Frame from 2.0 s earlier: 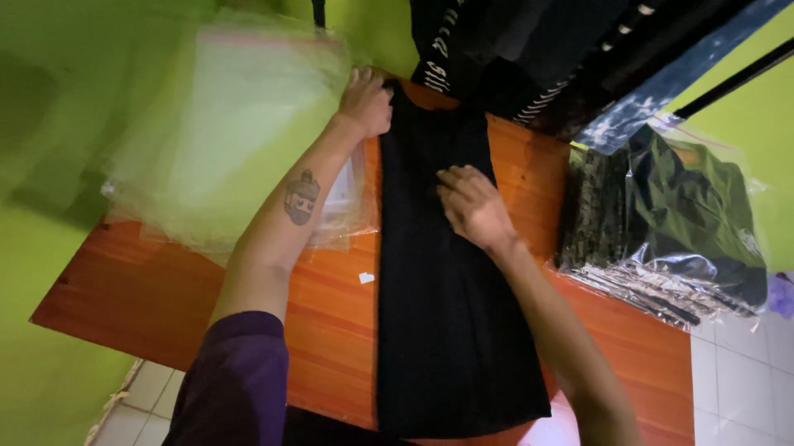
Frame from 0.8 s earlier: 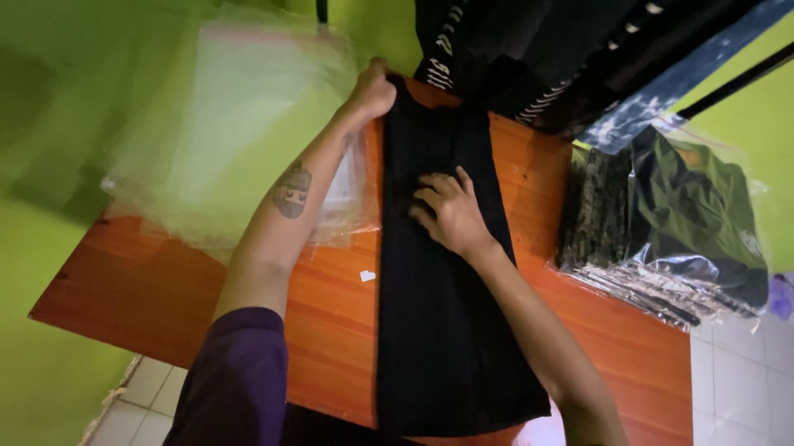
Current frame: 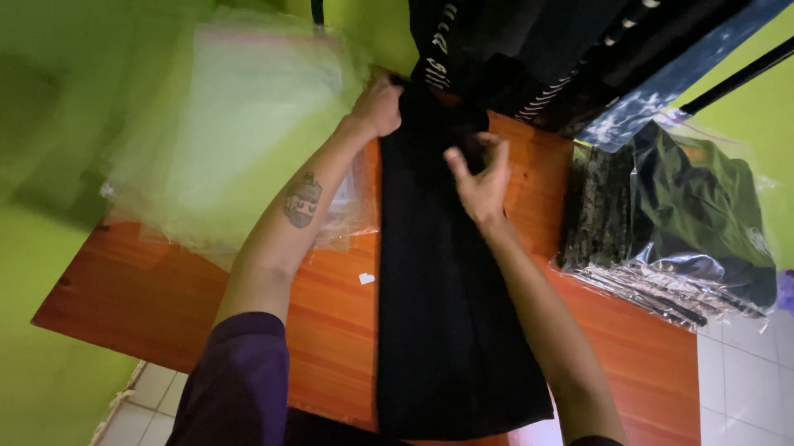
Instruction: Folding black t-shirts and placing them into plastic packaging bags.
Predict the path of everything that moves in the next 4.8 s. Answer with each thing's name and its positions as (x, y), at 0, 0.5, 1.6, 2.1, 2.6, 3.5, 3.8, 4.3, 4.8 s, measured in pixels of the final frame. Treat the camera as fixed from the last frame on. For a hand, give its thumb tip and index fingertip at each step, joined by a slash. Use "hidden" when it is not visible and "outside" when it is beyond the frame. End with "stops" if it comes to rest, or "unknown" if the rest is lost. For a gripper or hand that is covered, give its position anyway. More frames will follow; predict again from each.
black t-shirt: (449, 266) (451, 270) (455, 265) (459, 266) (463, 282) (456, 287) (442, 299) (438, 300) (442, 267)
left hand: (394, 109)/(399, 98) (392, 112)/(394, 91) (435, 141)/(423, 104) (442, 146)/(435, 110) (458, 275)/(457, 226) (423, 391)/(442, 352) (376, 392)/(391, 368) (323, 418)/(353, 411) (359, 352)/(369, 330)
right hand: (454, 151)/(478, 135) (433, 210)/(422, 204) (420, 199)/(440, 167) (486, 242)/(482, 208) (495, 319)/(494, 277) (515, 415)/(494, 382) (468, 430)/(452, 408) outside/(486, 433) (534, 386)/(514, 365)

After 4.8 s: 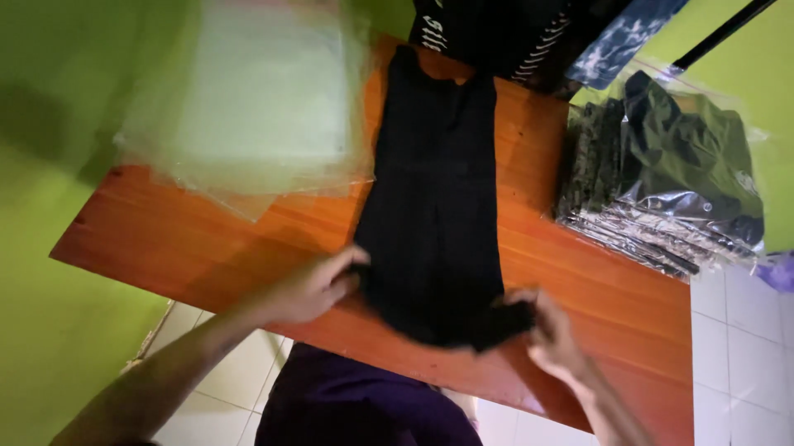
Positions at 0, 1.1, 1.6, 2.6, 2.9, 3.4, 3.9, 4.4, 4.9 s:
black t-shirt: (434, 208) (439, 200) (435, 249) (436, 236) (437, 227) (436, 222) (439, 224) (440, 216) (438, 217)
left hand: (354, 285)/(364, 267) (383, 291)/(390, 252) (378, 317)/(381, 307) (393, 197)/(387, 169) (382, 189)/(386, 157) (428, 222)/(425, 180) (429, 225)/(423, 180) (429, 271)/(426, 195) (428, 269)/(424, 196)
right hand: (526, 325)/(505, 303) (469, 318)/(466, 259) (487, 389)/(472, 327) (497, 227)/(498, 247) (501, 212)/(512, 202) (431, 231)/(457, 195) (447, 224)/(466, 193) (456, 221)/(468, 190) (482, 204)/(493, 201)

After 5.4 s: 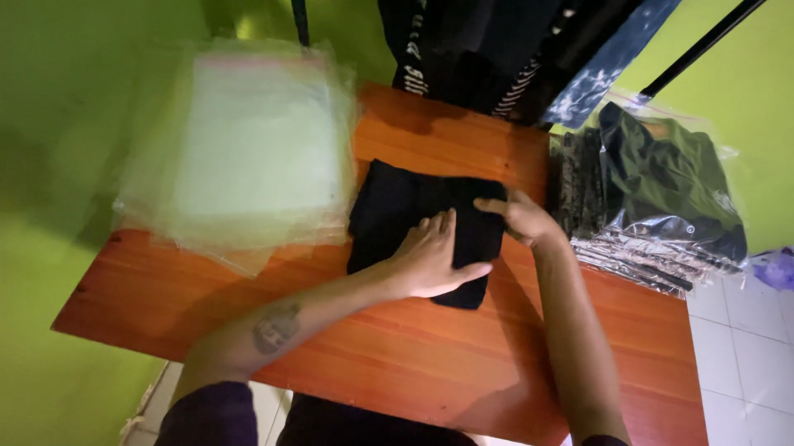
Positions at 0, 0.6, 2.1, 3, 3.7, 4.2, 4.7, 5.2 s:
black t-shirt: (424, 225) (420, 226) (432, 209) (435, 199) (434, 201) (437, 202) (438, 189) (434, 186)
left hand: (484, 271)/(450, 210) (435, 200)/(436, 203) (386, 156)/(383, 146) (391, 161)/(392, 136) (385, 166)/(395, 152) (421, 185)/(405, 150) (429, 205)/(416, 169) (427, 205)/(414, 166)
right hand: (478, 205)/(485, 195) (508, 176)/(484, 158) (494, 191)/(499, 184) (488, 181)/(505, 170) (482, 194)/(496, 170) (452, 203)/(479, 174) (446, 213)/(464, 187) (442, 213)/(462, 185)

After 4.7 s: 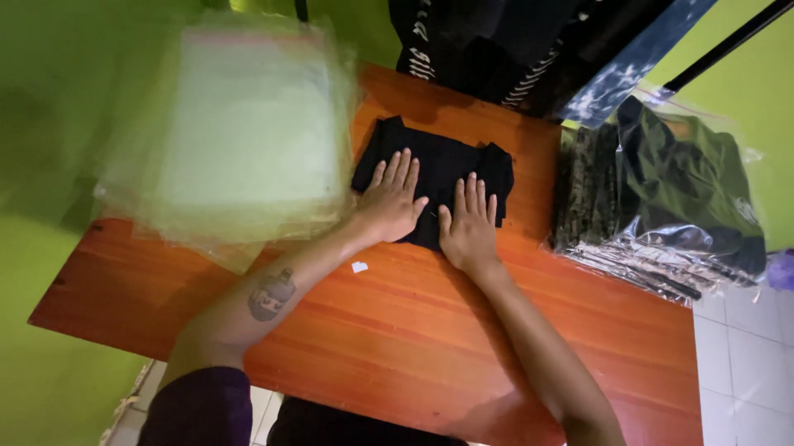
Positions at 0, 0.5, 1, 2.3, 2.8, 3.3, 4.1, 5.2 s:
clear plastic bag: hidden hidden hidden (384, 190) (419, 238) (413, 239) (398, 238) (401, 231)
left hand: (425, 198)/(413, 160) (423, 198)/(410, 157) (403, 149)/(395, 122) (415, 249)/(406, 249) (414, 194)/(403, 156) (359, 169)/(355, 139) (355, 150)/(368, 144) (309, 148)/(311, 122)
right hand: (442, 207)/(462, 180) (438, 207)/(460, 178) (441, 211)/(463, 181) (493, 169)/(480, 171) (499, 181)/(520, 157) (515, 163)/(511, 166) (524, 164)/(550, 140) (520, 179)/(524, 173)

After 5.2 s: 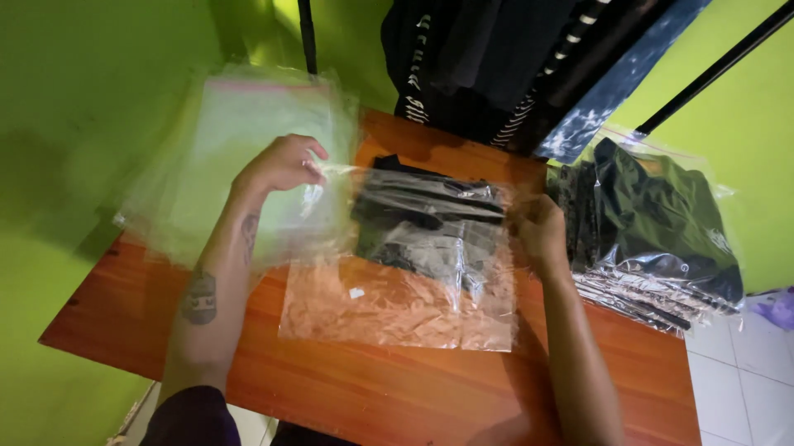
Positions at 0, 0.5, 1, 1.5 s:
clear plastic bag: (403, 258) (405, 242) (400, 268) (426, 235)
left hand: (322, 182)/(324, 160) (336, 134)/(335, 129) (364, 148)/(364, 129) (373, 167)/(375, 165)
right hand: (512, 211)/(515, 206) (522, 211)/(544, 189) (383, 151)/(385, 144) (440, 114)/(447, 110)

